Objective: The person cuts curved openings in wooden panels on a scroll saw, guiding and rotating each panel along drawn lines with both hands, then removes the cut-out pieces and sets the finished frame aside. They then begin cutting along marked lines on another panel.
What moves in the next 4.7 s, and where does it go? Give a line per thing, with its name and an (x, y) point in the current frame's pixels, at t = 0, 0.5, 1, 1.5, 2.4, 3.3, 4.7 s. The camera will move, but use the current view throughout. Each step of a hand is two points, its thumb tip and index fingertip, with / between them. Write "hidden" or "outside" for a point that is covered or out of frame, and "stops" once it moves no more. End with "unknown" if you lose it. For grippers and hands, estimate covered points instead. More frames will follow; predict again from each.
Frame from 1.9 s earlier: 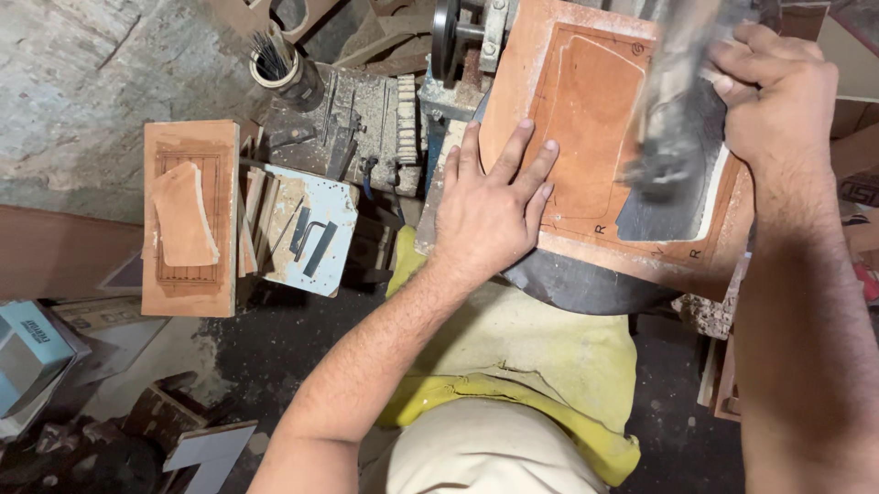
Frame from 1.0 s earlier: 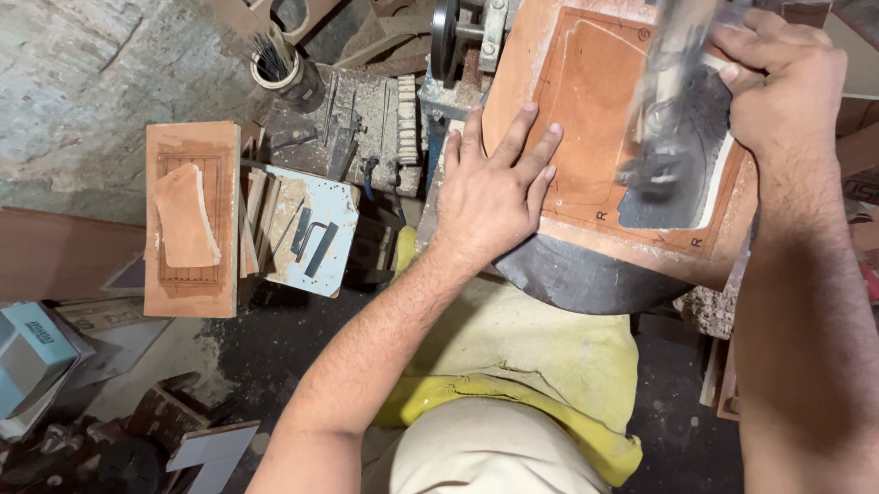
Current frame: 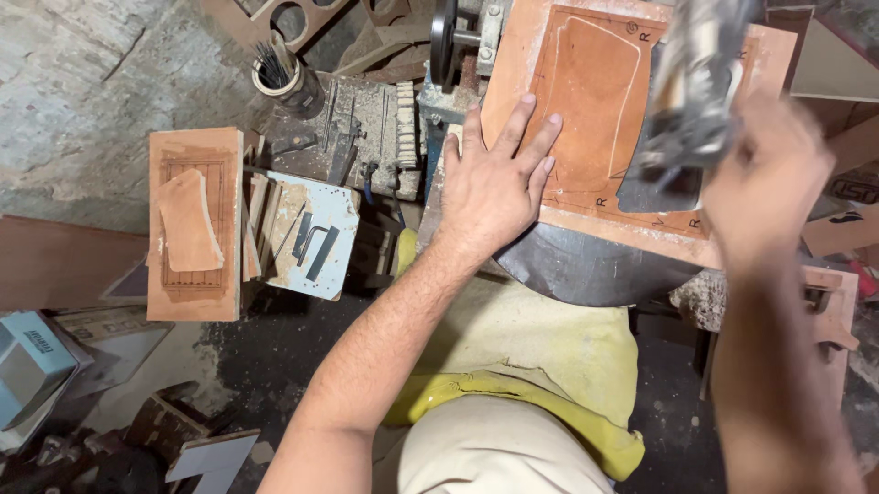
wooden frame panel with curved openings: (635, 118) (624, 117) (603, 113) (595, 122) (561, 123) (549, 136) (540, 135)
left hand: (548, 165)/(555, 119) (546, 169)/(550, 125) (535, 175)/(558, 138) (545, 172)/(574, 143) (555, 192)/(571, 148) (561, 205)/(563, 153) (554, 223)/(557, 174)
right hand: (721, 135)/(738, 123) (605, 244)/(633, 205) (600, 238)/(625, 208) (614, 234)/(629, 190) (643, 207)/(648, 179) (635, 212)/(641, 153) (645, 177)/(652, 138)

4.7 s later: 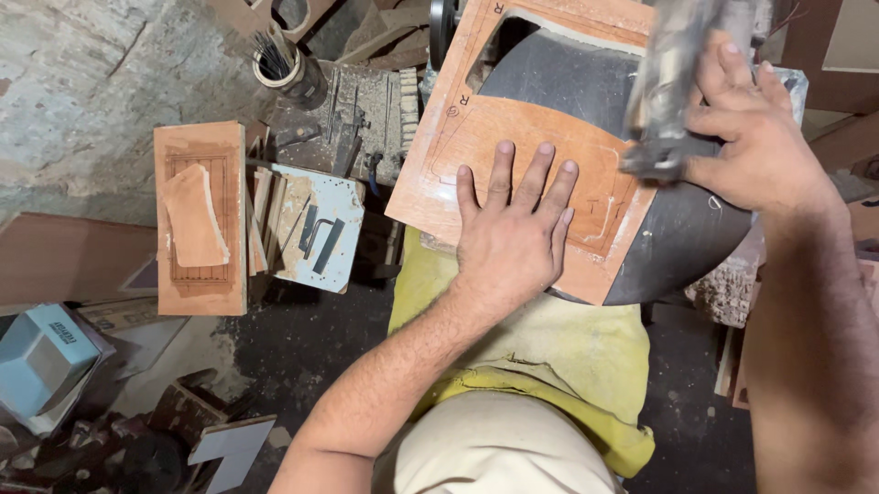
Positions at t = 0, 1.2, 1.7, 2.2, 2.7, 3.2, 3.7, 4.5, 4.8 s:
wooden frame panel with curved openings: (549, 123) (555, 106) (560, 102) (563, 89) (561, 97) (550, 93) (549, 92) (575, 89) (570, 105)
curved wooden cut-out marked 1: hidden hidden hidden hidden hidden hidden (522, 179) (522, 179) (539, 166)
left hand: (564, 220)/(568, 167) (576, 200)/(579, 147) (580, 193)/(583, 141) (580, 185)/(582, 134) (579, 189)/(581, 135) (568, 194)/(565, 139) (404, 154)/(404, 147) (433, 157)/(442, 153) (443, 142)/(434, 116)
right hand: (665, 168)/(674, 125) (682, 134)/(669, 91) (689, 127)/(674, 86) (686, 135)/(696, 91) (716, 152)/(723, 128) (791, 173)/(824, 143) (574, 285)/(619, 241) (616, 274)/(662, 234) (634, 275)/(672, 239)

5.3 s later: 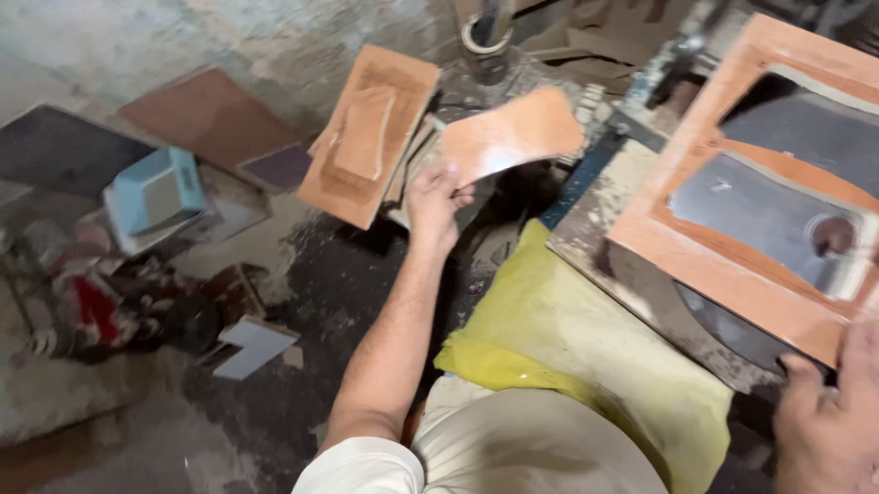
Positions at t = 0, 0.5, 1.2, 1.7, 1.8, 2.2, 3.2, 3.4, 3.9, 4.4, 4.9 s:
wooden frame panel with curved openings: (783, 172) (765, 163) (760, 184) (760, 184) (760, 184) (760, 184) (760, 184) (760, 184) (756, 186) (601, 165) (650, 175)
curved wooden cut-out marked 1: (511, 134) (375, 137) (362, 138) stops
thin scroll saw blade: (831, 249) (831, 249) (831, 249) (812, 248) (813, 246) (813, 253) (827, 249) (828, 254) (831, 270) stops
left hand: (455, 164)/(459, 161) (359, 156)/(358, 154) (767, 259)/(775, 221) (858, 268)/(837, 257) (857, 268)/(840, 255) (856, 270)/(833, 263) (852, 273)/(851, 247) (753, 243)/(748, 194) (631, 225)/(630, 221) (508, 264)/(509, 246) (470, 220)/(454, 203)
right hand: (802, 356)/(859, 326) (814, 333)/(830, 310) outside outside outside outside outside outside outside (724, 343)/(752, 324) (714, 314)/(741, 304)

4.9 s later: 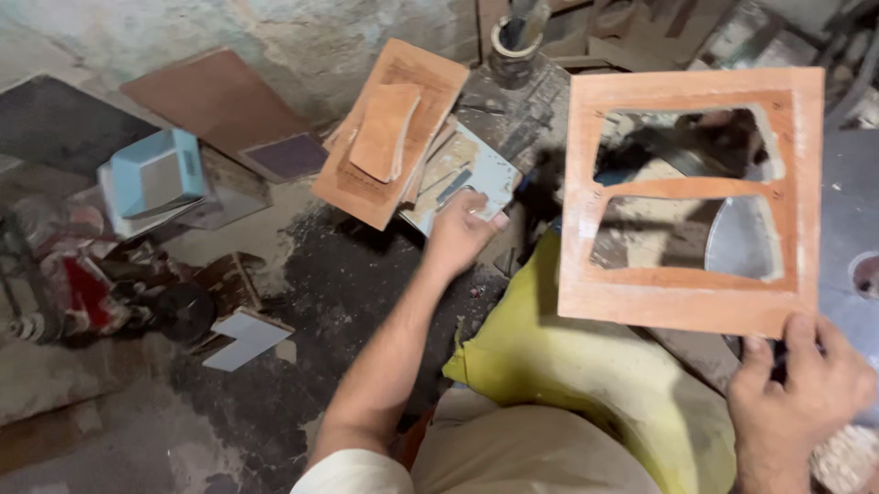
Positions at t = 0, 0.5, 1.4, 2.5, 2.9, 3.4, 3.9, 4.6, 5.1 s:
wooden frame panel with curved openings: (689, 192) (685, 198) (663, 201) (653, 206) (654, 196) (664, 194) (663, 195) (663, 196) (655, 196)
curved wooden cut-out marked 1: (385, 130) (390, 113) (717, 131) (689, 217) (649, 238) (627, 227) (649, 250) (619, 253) (619, 251)
curved wooden cut-out marked 2: hidden hidden (706, 170) (719, 125) (717, 126) (722, 130) (718, 135) (746, 148) (743, 163)
left hand: (498, 226)/(480, 207) (411, 140)/(362, 103) (646, 145)/(740, 58) (622, 228)/(723, 156) (611, 242)/(658, 142) (575, 208)/(537, 150) (613, 284)/(684, 208) (662, 186)/(763, 95) (670, 179)/(774, 117)
right hand: (761, 346)/(793, 338) (750, 332)/(782, 321) (737, 333)/(780, 315) (735, 337)/(772, 324) (734, 338)/(773, 325) (733, 340)/(781, 323) (731, 343)/(775, 331) (730, 343)/(779, 325) (732, 339)/(780, 322)

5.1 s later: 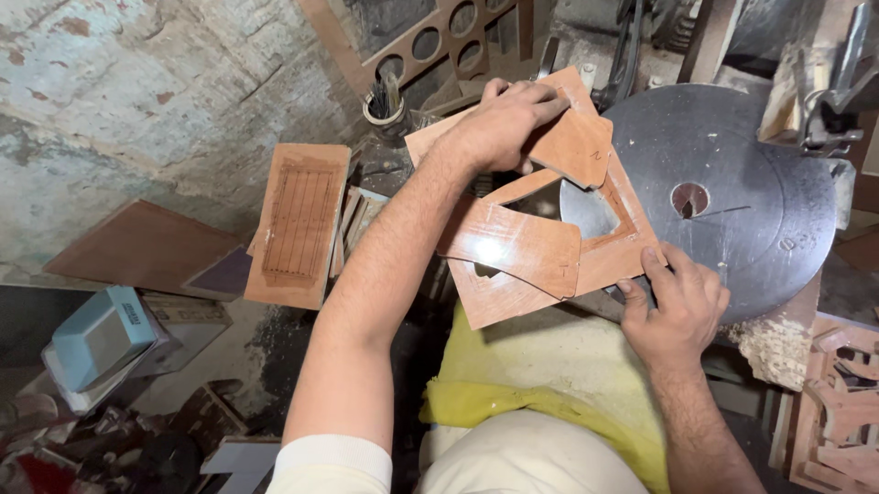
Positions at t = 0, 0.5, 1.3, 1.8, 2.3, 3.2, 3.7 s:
wooden frame panel with curved openings: (530, 189) (536, 188) (537, 248) (675, 363) outside outside outside
curved wooden cut-out marked 1: (511, 244) (507, 245) (514, 312) (659, 444) outside outside outside
curved wooden cut-out marked 2: (563, 141) (543, 135) (548, 188) (700, 301) outside outside outside
left hand: (521, 173)/(566, 102) (440, 124)/(407, 50) (429, 254)/(444, 247) (547, 371)/(555, 362) (763, 422)/(753, 390) outside outside/(872, 317)
right hand: (622, 281)/(645, 252) (622, 281)/(645, 253) (684, 345)/(702, 308) (851, 482)/(837, 436) outside outside outside

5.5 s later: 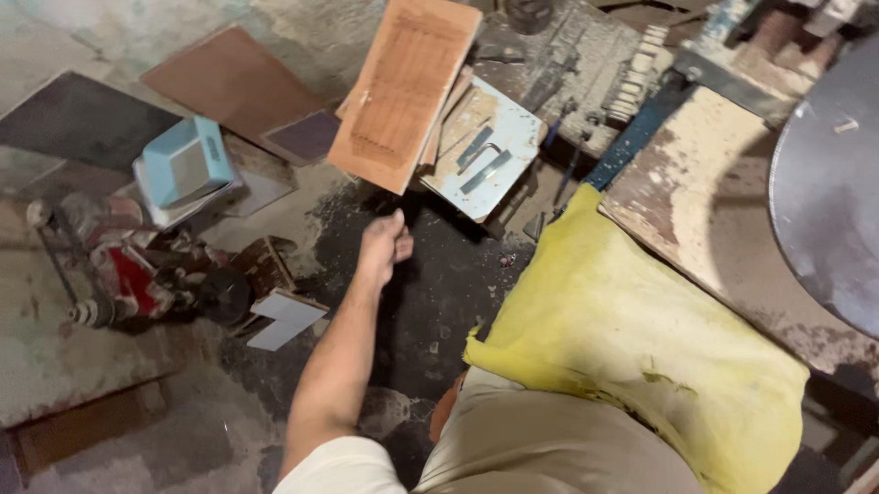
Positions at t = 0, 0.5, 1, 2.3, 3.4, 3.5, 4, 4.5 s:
rectangular wooden panel with straight marked lines: (405, 91) (401, 87) (383, 79) (604, 235) (787, 247) (796, 246) (862, 234) outside
left hand: (409, 200)/(404, 219) (385, 151)/(382, 157) (351, 133)/(347, 122) (452, 129)/(505, 109) (744, 224)/(756, 207) (763, 225)/(780, 212) (846, 211)/(848, 188) (866, 212)/(868, 178)

